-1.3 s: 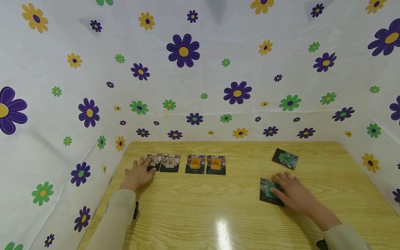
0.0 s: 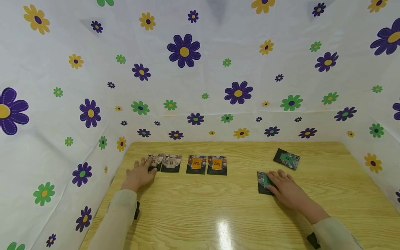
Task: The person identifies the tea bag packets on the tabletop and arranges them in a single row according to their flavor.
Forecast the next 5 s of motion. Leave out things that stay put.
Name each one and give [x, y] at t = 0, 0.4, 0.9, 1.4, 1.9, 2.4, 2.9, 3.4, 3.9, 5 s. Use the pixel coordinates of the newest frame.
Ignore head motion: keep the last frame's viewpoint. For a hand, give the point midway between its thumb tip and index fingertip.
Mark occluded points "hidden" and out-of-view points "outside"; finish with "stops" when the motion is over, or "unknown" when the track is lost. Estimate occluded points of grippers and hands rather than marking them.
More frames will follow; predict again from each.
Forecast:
green tea bag packet: [268, 183] [265, 181] [262, 179] [260, 177] [256, 175] [251, 172] [248, 169] stops
right hand: [265, 179] [262, 177] [259, 175] [257, 173] [252, 170] [248, 167] [245, 165] [243, 164] [245, 163] [283, 157]

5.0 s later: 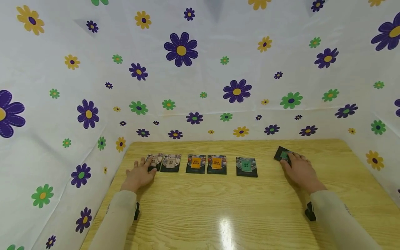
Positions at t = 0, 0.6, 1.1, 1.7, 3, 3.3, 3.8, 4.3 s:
green tea bag packet: [287, 156] [286, 158] [283, 158] [282, 160] [274, 164] [274, 164] [269, 167] [268, 168]
right hand: [283, 155] [281, 154] [280, 157] [280, 158] [273, 163] [273, 164] [269, 165] [267, 167]

